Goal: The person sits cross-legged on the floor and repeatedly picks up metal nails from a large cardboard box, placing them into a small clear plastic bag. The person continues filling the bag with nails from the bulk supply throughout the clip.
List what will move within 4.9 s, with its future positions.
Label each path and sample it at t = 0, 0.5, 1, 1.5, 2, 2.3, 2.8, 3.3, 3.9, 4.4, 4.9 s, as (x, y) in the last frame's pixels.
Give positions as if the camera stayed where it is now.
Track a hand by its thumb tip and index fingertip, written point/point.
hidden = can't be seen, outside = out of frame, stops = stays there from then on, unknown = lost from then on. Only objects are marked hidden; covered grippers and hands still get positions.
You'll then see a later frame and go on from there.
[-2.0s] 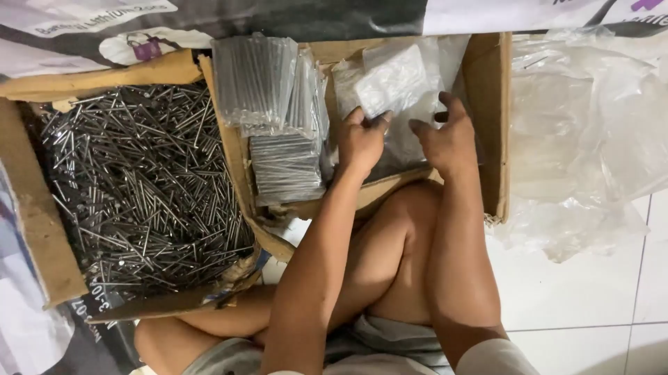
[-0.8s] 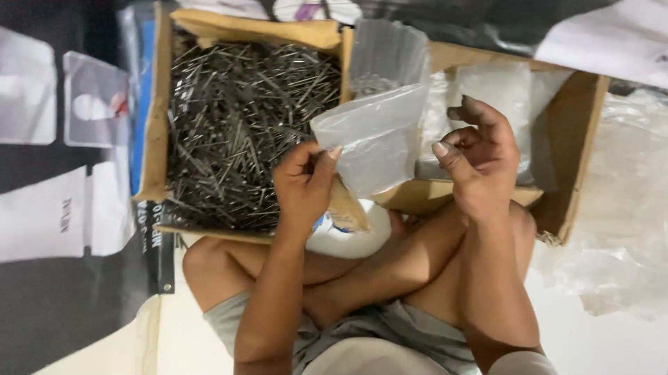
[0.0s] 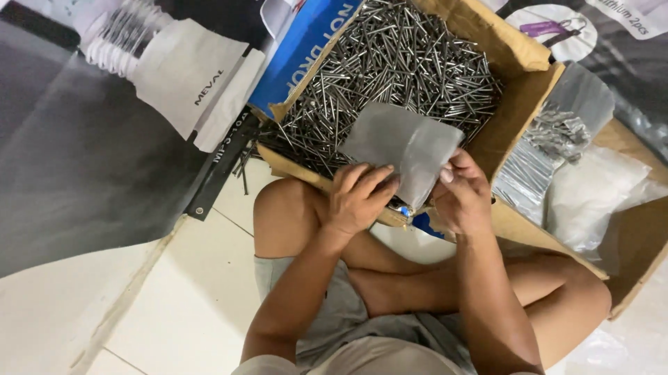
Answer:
small clear plastic bag: (402, 149) (397, 139) (400, 135) (417, 120) (406, 139) (413, 138) (408, 116) (408, 110) (406, 111) (405, 163) (413, 140)
left hand: (394, 185)/(397, 182) (406, 199)/(417, 181) (411, 189)/(413, 171) (406, 182)/(413, 164) (404, 162)/(408, 158) (412, 183)/(416, 157) (394, 161)/(396, 154) (382, 146)/(387, 137) (385, 144)/(386, 132) (380, 164)/(384, 165) (406, 183)/(402, 169)
right hand: (441, 172)/(441, 151) (439, 169)/(448, 164) (443, 169)/(453, 168) (407, 178)/(419, 175) (422, 183)/(441, 163) (448, 168)/(449, 164) (425, 164)/(432, 155) (426, 158)/(428, 157) (428, 152)/(436, 145) (437, 155)/(432, 148) (433, 171)/(432, 143)

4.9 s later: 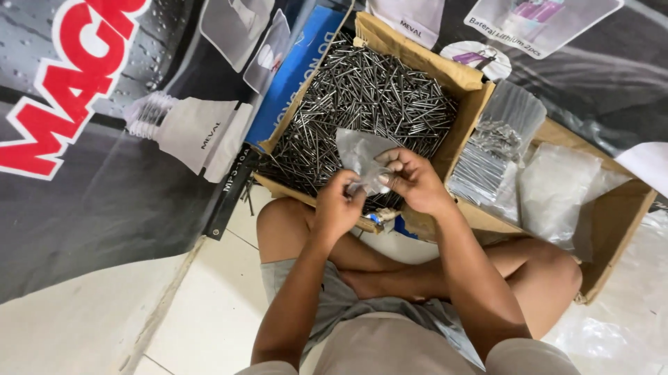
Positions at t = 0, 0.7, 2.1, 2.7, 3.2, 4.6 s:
small clear plastic bag: (365, 158) (381, 195) (429, 153) outside hidden hidden
small clear plastic bag: hidden hidden (559, 183) (559, 183) (564, 173) (565, 162)
left hand: (367, 192)/(362, 181) (387, 248)/(379, 242) (410, 212)/(402, 195) (613, 231)/(623, 214) (570, 209)/(571, 187) (583, 183)/(573, 185)
right hand: (380, 180)/(378, 159) (416, 215)/(416, 207) (441, 201)/(446, 200) (636, 244)/(647, 250) (602, 220)/(631, 215) (561, 209)/(563, 204)

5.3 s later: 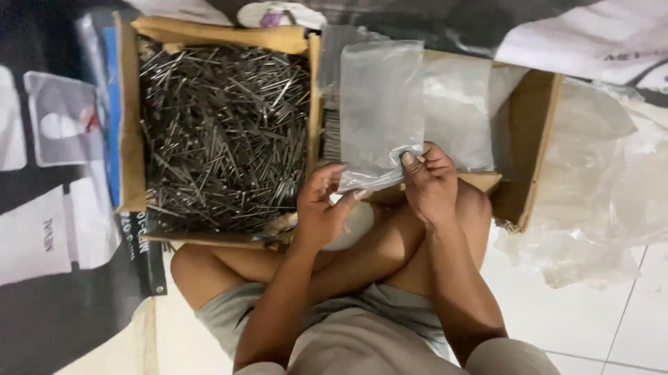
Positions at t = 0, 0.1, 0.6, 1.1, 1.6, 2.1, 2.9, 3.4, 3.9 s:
small clear plastic bag: (382, 112) (348, 127) (219, 186) (195, 201) (210, 200) (202, 180) (224, 196) (237, 189) (200, 199)
left hand: (365, 194)/(345, 167) (331, 200)/(314, 179) (217, 233)/(202, 237) (212, 239)/(192, 235) (190, 226)/(180, 216) (194, 219)/(186, 226) (185, 249)/(177, 227) (216, 226)/(214, 220) (235, 228)/(221, 221)
right hand: (406, 152)/(407, 150) (377, 161)/(378, 160) (232, 241)/(218, 223) (212, 231)/(197, 224) (230, 231)/(219, 232) (230, 206)/(234, 177) (231, 218)/(240, 215) (245, 223)/(237, 226) (233, 241)/(233, 232)

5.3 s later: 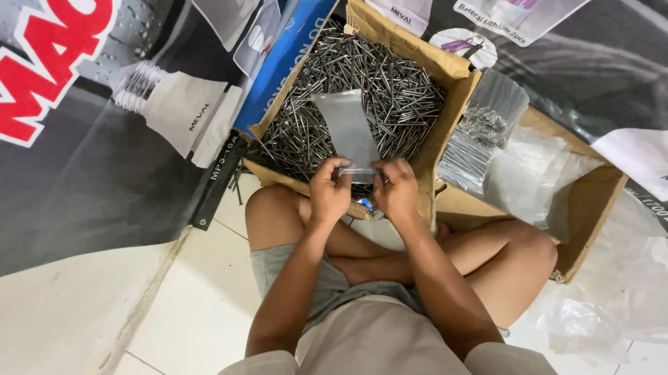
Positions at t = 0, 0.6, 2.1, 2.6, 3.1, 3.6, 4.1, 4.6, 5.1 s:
small clear plastic bag: (350, 133) (358, 135) (362, 156) (381, 162) (380, 181) (382, 167) (373, 173) stops
left hand: (353, 169)/(351, 164) (355, 176)/(350, 166) (359, 168)/(358, 175) (362, 174)/(355, 168) (377, 191)/(376, 191) (363, 179)/(371, 172) (354, 185)/(351, 180) (373, 182)/(367, 172) (357, 176)/(352, 163)
right hand: (377, 172)/(374, 167) (385, 174)/(387, 167) (375, 179)/(377, 177) (382, 184)/(383, 176) (388, 177)/(390, 168) (382, 193)/(388, 183) (384, 200)/(385, 193) (398, 175)/(402, 167) (383, 186)/(390, 181)

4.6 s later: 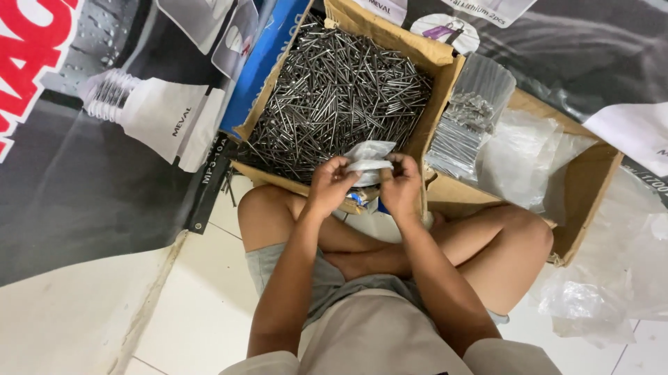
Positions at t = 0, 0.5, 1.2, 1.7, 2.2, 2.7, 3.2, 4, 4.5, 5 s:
small clear plastic bag: (368, 161) (363, 163) (360, 157) (368, 159) (357, 160) (368, 135) (356, 79) (353, 102) (370, 172) (359, 143)
left hand: (361, 174)/(355, 164) (345, 169)/(339, 156) (348, 174)/(343, 164) (357, 176)/(354, 162) (343, 169)/(342, 151) (357, 152)/(359, 140) (344, 88)/(351, 72) (343, 112)/(346, 97) (352, 181)/(359, 172) (343, 154)/(351, 139)
right hand: (386, 166)/(389, 157) (371, 178)/(378, 172) (378, 167)/(383, 168) (386, 166)/(392, 158) (370, 166)/(374, 154) (381, 144)/(385, 136) (362, 78)/(362, 67) (360, 109)/(362, 100) (384, 176)/(391, 161) (370, 149)/(373, 135)

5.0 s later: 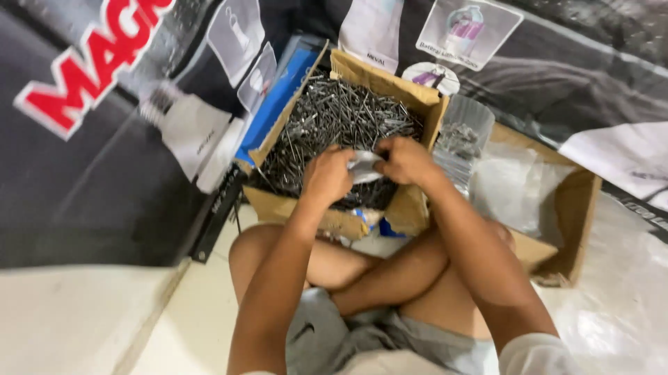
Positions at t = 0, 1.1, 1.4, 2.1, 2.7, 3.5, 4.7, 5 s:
small clear plastic bag: (364, 166) (360, 159) (358, 153) (353, 149) (357, 152) (355, 163) (351, 163) (349, 162)
left hand: (351, 173)/(357, 161) (348, 165)/(352, 163) (350, 164)/(350, 156) (343, 164)/(344, 159) (349, 168)/(353, 165) (350, 174)/(353, 167) (340, 169)/(339, 164) (336, 165)/(338, 159)
right hand: (375, 171)/(376, 161) (374, 159)/(368, 151) (390, 176)/(380, 173) (375, 170)/(366, 164) (370, 147)/(366, 141) (363, 169)/(364, 163) (363, 161)/(359, 152) (361, 161)/(358, 151)

